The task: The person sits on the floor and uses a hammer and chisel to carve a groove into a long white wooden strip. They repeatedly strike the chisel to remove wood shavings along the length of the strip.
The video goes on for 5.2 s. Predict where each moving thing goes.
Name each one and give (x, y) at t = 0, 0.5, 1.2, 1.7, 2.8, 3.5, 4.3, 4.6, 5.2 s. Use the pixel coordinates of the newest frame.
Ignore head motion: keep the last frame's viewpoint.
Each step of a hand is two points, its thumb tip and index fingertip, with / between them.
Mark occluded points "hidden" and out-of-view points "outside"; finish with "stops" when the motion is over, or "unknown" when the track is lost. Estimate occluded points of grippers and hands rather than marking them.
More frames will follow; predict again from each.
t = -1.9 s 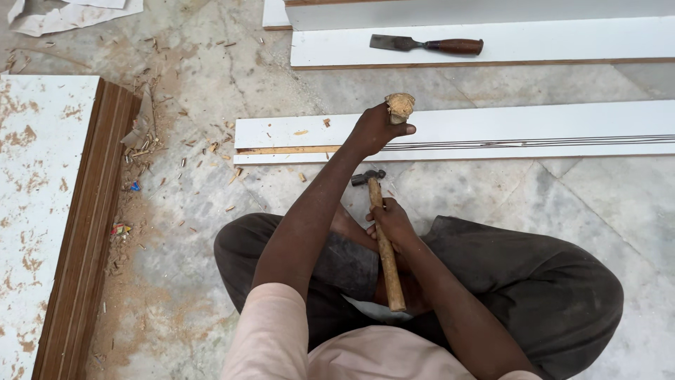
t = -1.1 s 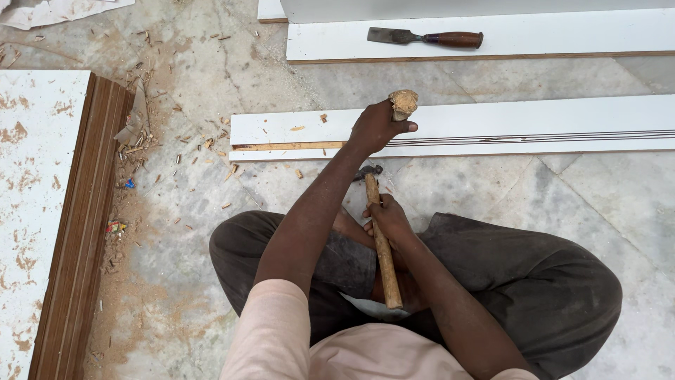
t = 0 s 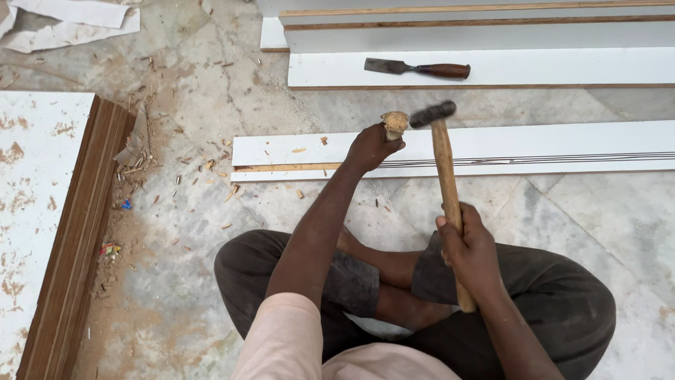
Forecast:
wooden-handled ball-peen hammer: (450, 197) (456, 172) (502, 134) (468, 173) (464, 202) (464, 201) (457, 204) (455, 204) (454, 176)
chisel with green band and mushroomed wooden handle: (391, 134) (390, 134) (386, 146) (389, 146) (403, 152) (362, 148) (378, 140) (377, 140) (379, 145)
left hand: (403, 143)/(394, 138) (402, 143)/(395, 139) (392, 160)/(387, 153) (393, 158)/(388, 153) (396, 160)/(393, 156) (356, 156)/(356, 152) (385, 151)/(379, 146) stops
right hand: (438, 218)/(442, 209) (447, 190)/(447, 188) (480, 178)/(480, 183) (458, 191)/(461, 200) (451, 205)/(450, 217) (455, 204)/(448, 211) (448, 206)/(445, 215) (446, 206)/(444, 217) (443, 203)/(445, 208)

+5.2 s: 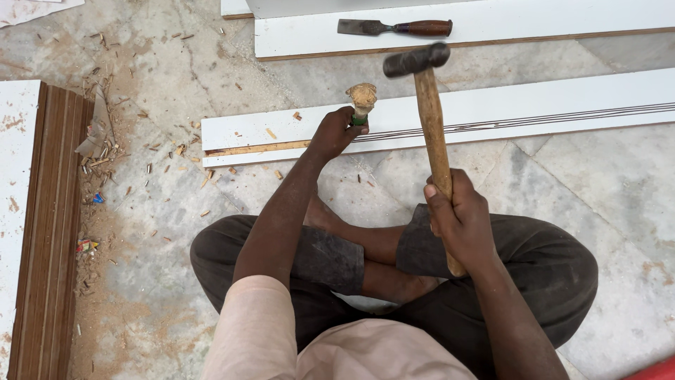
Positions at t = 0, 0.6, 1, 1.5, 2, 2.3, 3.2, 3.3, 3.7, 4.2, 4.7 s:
wooden-handled ball-peen hammer: (439, 156) (411, 168) (420, 167) (425, 183) (428, 182) (427, 182) (441, 166) (440, 167) (609, 190) (517, 117) (471, 169)
chisel with green band and mushroomed wooden handle: (359, 119) (357, 119) (364, 119) (305, 112) (370, 111) (378, 113) (378, 111) (376, 111) (376, 114) (380, 115) (404, 117)
left hand: (367, 129)/(360, 123) (365, 131)/(357, 124) (365, 134)/(359, 126) (315, 117)/(314, 106) (386, 117)/(379, 111) (393, 117)/(387, 108) (392, 120)/(384, 117) (393, 119)/(383, 118) (390, 121)/(383, 118) (389, 123)/(383, 117) (410, 130)/(410, 112)
right hand: (428, 188)/(431, 191) (409, 182)/(419, 182) (414, 186)/(419, 192) (415, 187)/(415, 198) (417, 185)/(417, 196) (416, 186)/(415, 196) (429, 184)/(438, 191) (429, 183)/(439, 191) (492, 177)/(504, 155) (476, 162)/(477, 167) (458, 178)/(457, 189)

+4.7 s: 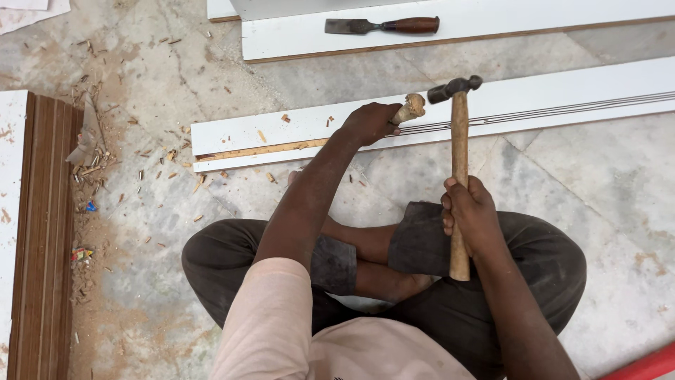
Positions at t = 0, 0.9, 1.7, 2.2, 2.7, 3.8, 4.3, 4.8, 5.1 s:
wooden-handled ball-peen hammer: (460, 172) (450, 181) (444, 181) (439, 160) (436, 162) (443, 165) (468, 128) (607, 158) (475, 132)
chisel with green band and mushroomed wooden handle: (394, 119) (346, 107) (363, 112) (366, 119) (373, 117) (379, 110) (381, 108) (382, 109) (376, 109)
left hand: (400, 132)/(400, 114) (357, 116)/(350, 107) (378, 119)/(370, 115) (378, 126)/(369, 123) (384, 124)/(374, 119) (392, 119)/(384, 115) (392, 118)/(385, 112) (392, 118)/(384, 112) (387, 121)/(379, 110)
right hand: (448, 180)/(447, 191) (440, 185)/(434, 191) (434, 186)/(432, 195) (427, 189)/(436, 188) (428, 183)/(429, 187) (432, 181)/(432, 192) (448, 171)/(454, 174) (492, 156)/(496, 161) (465, 162)/(470, 171)

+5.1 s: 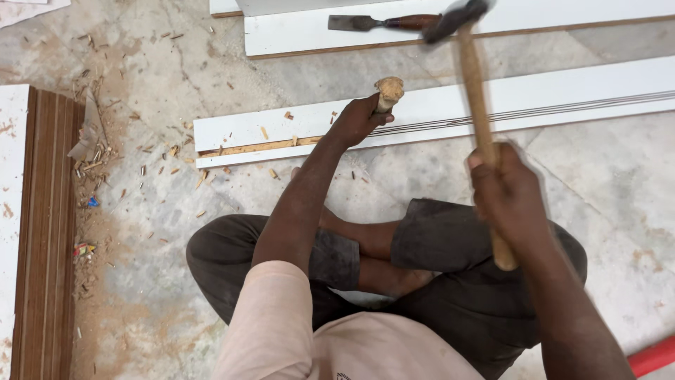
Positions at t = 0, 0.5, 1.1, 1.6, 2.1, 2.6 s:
wooden-handled ball-peen hammer: (482, 129) (445, 179) (445, 173) (451, 142) (438, 164) (460, 149)
chisel with green band and mushroomed wooden handle: (382, 108) (365, 101) (370, 111) (378, 114) (376, 114) (387, 111)
left hand: (392, 120)/(385, 109) (383, 105)/(379, 103) (385, 118)/(376, 117) (390, 122)/(382, 120) (390, 124)/(381, 119) (396, 124)/(387, 115)
right hand: (473, 158)/(477, 168) (436, 186)/(438, 198) (436, 184)/(436, 195) (438, 177)/(445, 177) (432, 179)/(442, 182) (442, 176)/(448, 182)

